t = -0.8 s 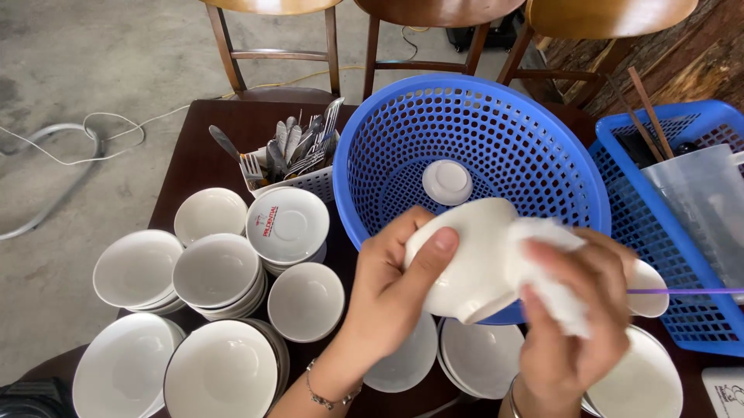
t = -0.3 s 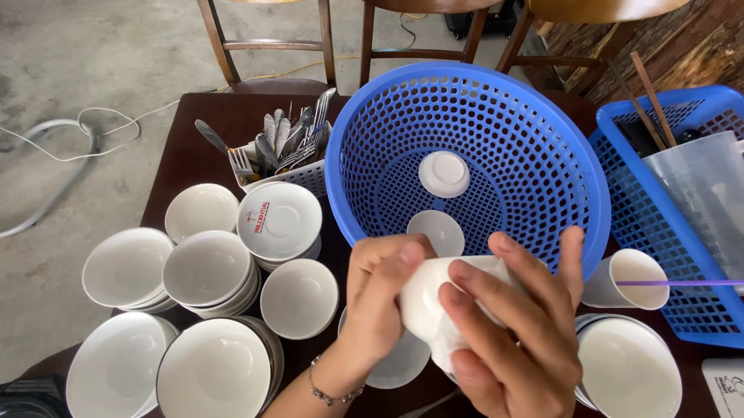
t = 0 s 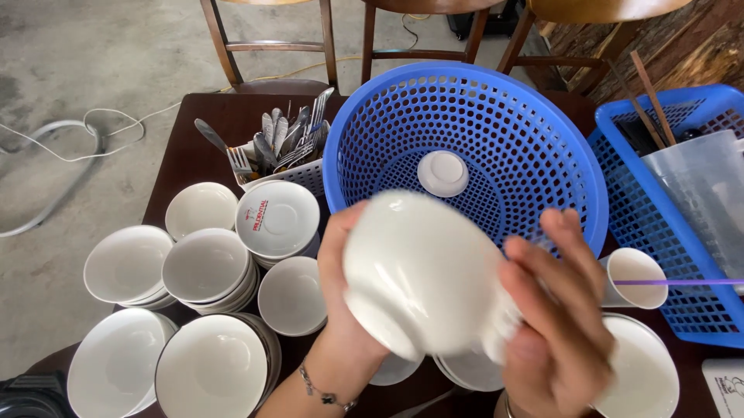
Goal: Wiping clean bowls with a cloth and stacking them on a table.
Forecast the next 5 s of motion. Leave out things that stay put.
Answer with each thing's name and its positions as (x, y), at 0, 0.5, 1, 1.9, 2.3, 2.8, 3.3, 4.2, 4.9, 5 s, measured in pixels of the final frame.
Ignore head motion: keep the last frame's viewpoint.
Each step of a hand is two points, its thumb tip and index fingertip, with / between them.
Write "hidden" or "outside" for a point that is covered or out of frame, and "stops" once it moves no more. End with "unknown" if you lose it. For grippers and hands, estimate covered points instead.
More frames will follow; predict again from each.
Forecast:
white ceramic bowl: (424, 274) (482, 217) (446, 309) (480, 309) (464, 282) (456, 221) (488, 245) (474, 293) (453, 239) (449, 238)
white wiping cloth: (502, 319) (465, 246) (515, 276) (507, 243) (528, 265) (551, 289) (490, 311) (504, 315) (499, 217) (492, 209)
left hand: (363, 212)/(406, 222) (404, 233)/(455, 229) (411, 243)/(410, 288) (508, 322)/(486, 297) (421, 201)/(466, 219) (375, 182)/(450, 176) (474, 255)/(480, 229) (484, 297)/(472, 280) (383, 193)/(452, 194) (373, 192)/(449, 192)
right hand: (527, 332)/(506, 262) (427, 290)/(435, 234) (529, 315)/(510, 236) (534, 248)/(504, 204) (513, 292)/(501, 239) (582, 257)/(574, 218) (476, 275)/(512, 283) (541, 310)/(558, 289) (510, 290)/(504, 246) (501, 270)/(501, 228)

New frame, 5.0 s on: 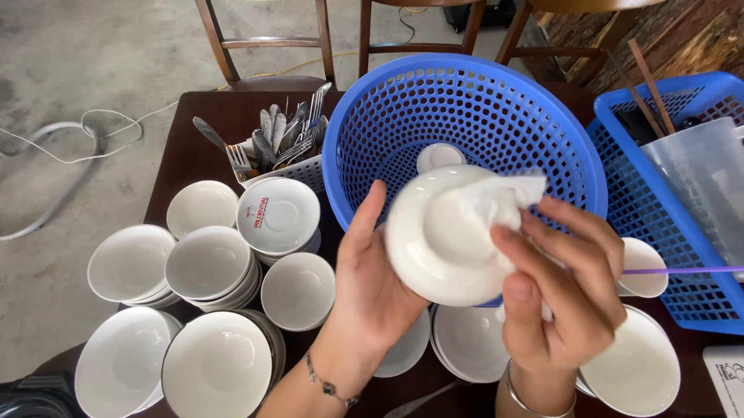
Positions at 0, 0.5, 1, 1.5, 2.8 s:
white ceramic bowl: (456, 236) (462, 212) (446, 295) (413, 214) (459, 313)
white wiping cloth: (502, 207) (427, 176) (453, 237) (456, 174) (486, 244)
left hand: (377, 188)/(456, 188) (423, 274)/(439, 214) (445, 284)/(449, 275) (357, 175)/(430, 163) (448, 303)/(443, 308)
right hand: (512, 270)/(511, 227) (416, 283)/(406, 245) (482, 288)/(450, 250) (435, 278)/(431, 230) (512, 317)/(477, 266)

